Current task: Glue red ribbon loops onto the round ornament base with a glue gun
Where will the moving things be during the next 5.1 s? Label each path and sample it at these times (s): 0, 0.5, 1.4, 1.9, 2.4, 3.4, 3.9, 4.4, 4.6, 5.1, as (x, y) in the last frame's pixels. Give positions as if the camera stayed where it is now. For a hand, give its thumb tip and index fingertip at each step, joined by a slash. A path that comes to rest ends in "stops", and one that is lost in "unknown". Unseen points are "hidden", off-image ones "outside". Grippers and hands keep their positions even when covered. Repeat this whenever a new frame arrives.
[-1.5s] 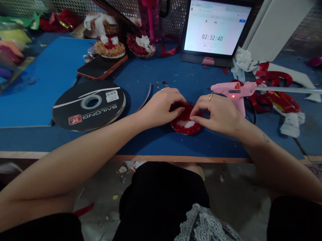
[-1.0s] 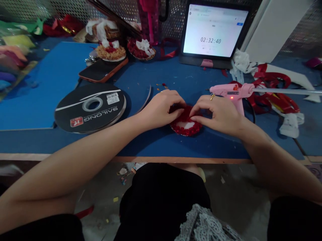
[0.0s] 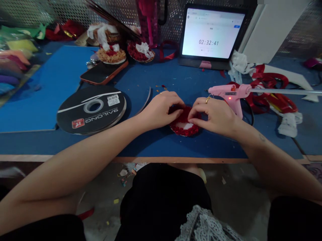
pink glue gun: (232, 94) (232, 94) (232, 94) (232, 94) (232, 94) (232, 94) (230, 95) (245, 98) (240, 101) (240, 102)
small red ribbon loop: (165, 88) (165, 88) (184, 96) (198, 102) (197, 101) (189, 96) (186, 94) (186, 98) stops
left hand: (181, 110)/(185, 110) (161, 85)/(164, 82) (164, 84)/(166, 86) (205, 103)/(194, 105) (195, 103)/(196, 103) (187, 97)/(189, 100) (183, 96)/(184, 98) (181, 99)/(184, 101) (181, 100)/(185, 102) (182, 102)/(186, 103)
right hand: (191, 118)/(190, 120) (192, 119)/(190, 120) (193, 114)/(191, 113) (200, 102)/(200, 103) (200, 102)/(200, 104) (227, 112)/(232, 121) (221, 110)/(225, 103) (229, 111)/(221, 115) (225, 115)/(218, 120) (224, 117)/(221, 122)

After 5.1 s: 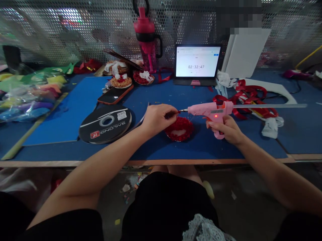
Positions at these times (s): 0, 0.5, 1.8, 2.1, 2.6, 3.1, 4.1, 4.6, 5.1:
left hand: (174, 114)/(178, 115) (174, 114)/(177, 115) (176, 109)/(178, 111) (177, 111)/(178, 112) (180, 117)/(180, 117) (178, 121)/(182, 122) (178, 117)/(179, 118) stops
right hand: (207, 123)/(207, 128) (207, 123)/(208, 129) (209, 114)/(214, 115) (222, 115)/(230, 124) (181, 111)/(182, 118) (182, 114)/(186, 120) (187, 127)/(188, 128) stops

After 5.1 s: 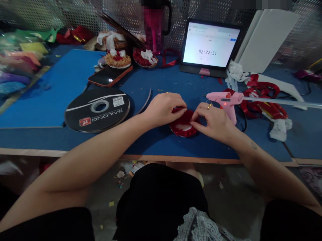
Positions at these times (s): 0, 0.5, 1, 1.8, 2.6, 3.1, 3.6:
round red ornament base: (184, 125) (184, 125) (184, 125) (184, 125) (187, 123) (177, 100) (177, 97)
left hand: (185, 109)/(185, 111) (185, 109)/(185, 111) (185, 109)/(186, 110) (184, 99)/(188, 95) (183, 140)/(197, 98) (174, 112)/(181, 78) (139, 127)/(137, 134)
right hand: (193, 121)/(194, 123) (194, 122)/(195, 123) (194, 119)/(194, 119) (208, 110)/(212, 121) (225, 139)/(226, 146) (224, 139)/(225, 145) (245, 140)/(244, 148)

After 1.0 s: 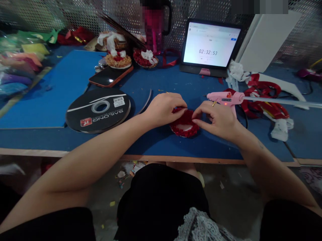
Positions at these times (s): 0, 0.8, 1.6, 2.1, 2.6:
round red ornament base: (184, 125) (184, 125) (187, 123) (177, 100) (178, 97)
left hand: (185, 109)/(186, 110) (185, 99)/(188, 95) (184, 140)/(197, 98) (175, 112)/(182, 78) (140, 127)/(138, 135)
right hand: (195, 119)/(194, 119) (209, 110)/(212, 121) (226, 139)/(227, 146) (225, 139)/(226, 145) (246, 140)/(245, 148)

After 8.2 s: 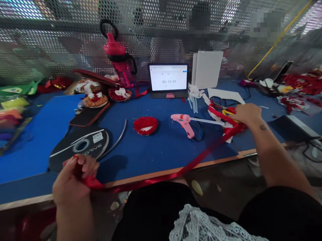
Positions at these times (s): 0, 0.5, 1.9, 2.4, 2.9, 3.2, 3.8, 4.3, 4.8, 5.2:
long red ribbon: (184, 171) (173, 158) (173, 158) (169, 160) (179, 158) (193, 155) (191, 151) (158, 179) (151, 175) (150, 175)
scissors with yellow and red handles: (229, 113) (236, 96) (249, 77) (292, 90) (226, 169) (172, 148) (175, 147) (180, 156) (173, 156) (172, 154)
left hand: (85, 160)/(81, 166) (83, 160)/(79, 166) (81, 161)/(79, 166) (85, 160)/(84, 164) (134, 157)/(139, 156) (153, 164)/(148, 160) (144, 156)/(143, 161) (144, 138)/(138, 141) (149, 137)/(145, 142) (148, 136)/(149, 143)
right hand: (228, 115)/(236, 112) (230, 84)/(231, 84) (243, 74)/(232, 74) (281, 81)/(268, 75) (197, 166)/(196, 171) (161, 163)/(165, 162) (172, 162)/(163, 164) (181, 176)/(172, 165) (172, 172)/(170, 169) (167, 167)/(172, 171)

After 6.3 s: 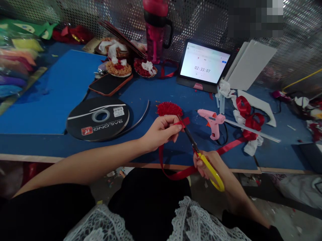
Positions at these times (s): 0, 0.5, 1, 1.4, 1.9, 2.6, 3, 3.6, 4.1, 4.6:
scissors with yellow and red handles: (196, 148) (199, 147) (206, 137) (206, 138) (201, 150) (198, 149) (197, 149) (197, 148) (205, 140) (207, 137)
left hand: (186, 125)/(180, 132) (189, 133)/(184, 139) (191, 150)/(185, 154) (187, 131)/(183, 138) (181, 120)/(177, 128) (184, 124)/(176, 132) (183, 125)/(177, 132) (183, 125)/(177, 132) (193, 150)/(186, 154) (193, 151)/(188, 156)
right hand: (192, 161)/(197, 168) (195, 156)/(195, 165) (192, 147)/(194, 155) (209, 155)/(192, 154) (202, 171)/(197, 164) (201, 168)/(198, 165) (197, 165)/(197, 166) (195, 161)/(203, 169) (195, 155)/(196, 159) (195, 150)/(196, 155)

